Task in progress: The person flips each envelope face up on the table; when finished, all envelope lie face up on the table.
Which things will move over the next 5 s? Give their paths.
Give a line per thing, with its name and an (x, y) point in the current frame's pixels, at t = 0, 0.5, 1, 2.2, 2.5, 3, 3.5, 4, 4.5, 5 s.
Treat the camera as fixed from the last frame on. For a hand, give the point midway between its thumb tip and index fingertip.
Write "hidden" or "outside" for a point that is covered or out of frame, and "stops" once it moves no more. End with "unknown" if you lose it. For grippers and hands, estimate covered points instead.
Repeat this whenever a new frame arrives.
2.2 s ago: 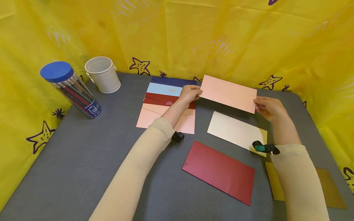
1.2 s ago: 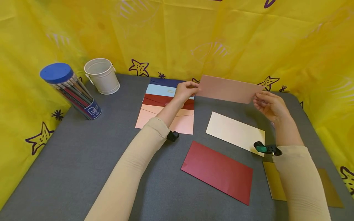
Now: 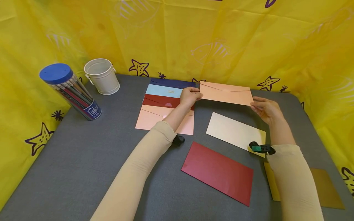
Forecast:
cream white envelope: (236, 133) (236, 133) (236, 133) (236, 133) (236, 133) (236, 133) (237, 134) (236, 134) (237, 128) (236, 119)
left hand: (200, 92) (199, 93) (199, 93) (206, 97) (213, 106) (213, 116) (212, 119) (211, 119) (210, 115) (205, 108)
right hand: (251, 99) (249, 99) (247, 101) (256, 101) (261, 110) (268, 131) (266, 142) (263, 142) (265, 134) (265, 124)

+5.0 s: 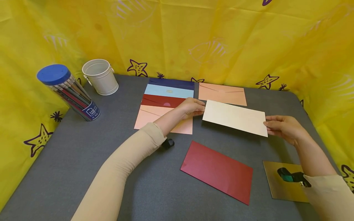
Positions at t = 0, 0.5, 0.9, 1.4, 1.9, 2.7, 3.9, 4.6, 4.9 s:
cream white envelope: (235, 118) (234, 110) (235, 106) (234, 102) (232, 105) (226, 103) (224, 103) (229, 104) (229, 104)
left hand: (204, 107) (203, 103) (203, 100) (203, 98) (202, 99) (198, 100) (199, 103) (207, 136) (205, 150)
right hand: (264, 122) (263, 115) (265, 110) (266, 109) (263, 108) (253, 108) (249, 109) (236, 137) (230, 151)

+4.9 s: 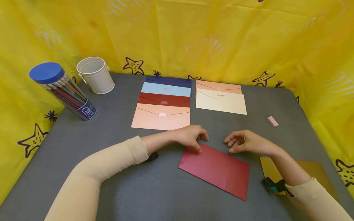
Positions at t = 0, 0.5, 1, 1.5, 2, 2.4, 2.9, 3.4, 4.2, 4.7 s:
dark red envelope: (215, 169) (215, 169) (215, 167) (221, 148) (226, 131) (225, 112) (230, 106) (229, 108) (223, 109) (222, 110)
left hand: (203, 147) (196, 153) (195, 151) (197, 130) (197, 118) (197, 104) (198, 100) (199, 101) (196, 106) (196, 106)
right hand: (227, 148) (223, 160) (223, 158) (230, 138) (241, 124) (252, 118) (256, 114) (257, 111) (249, 115) (249, 116)

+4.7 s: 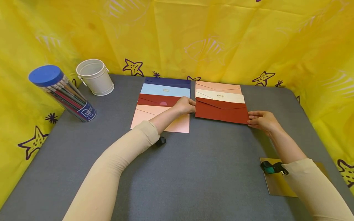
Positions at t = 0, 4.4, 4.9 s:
gold envelope: (278, 180) (259, 132) (243, 117)
left hand: (195, 107) (226, 124) (210, 108)
right hand: (248, 117) (293, 125) (279, 121)

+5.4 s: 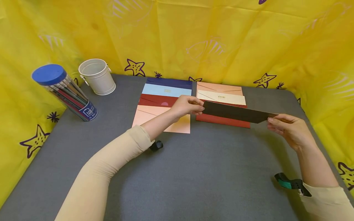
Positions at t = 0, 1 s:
gold envelope: (238, 112) (225, 123)
left hand: (203, 108) (195, 119)
right hand: (270, 119) (255, 129)

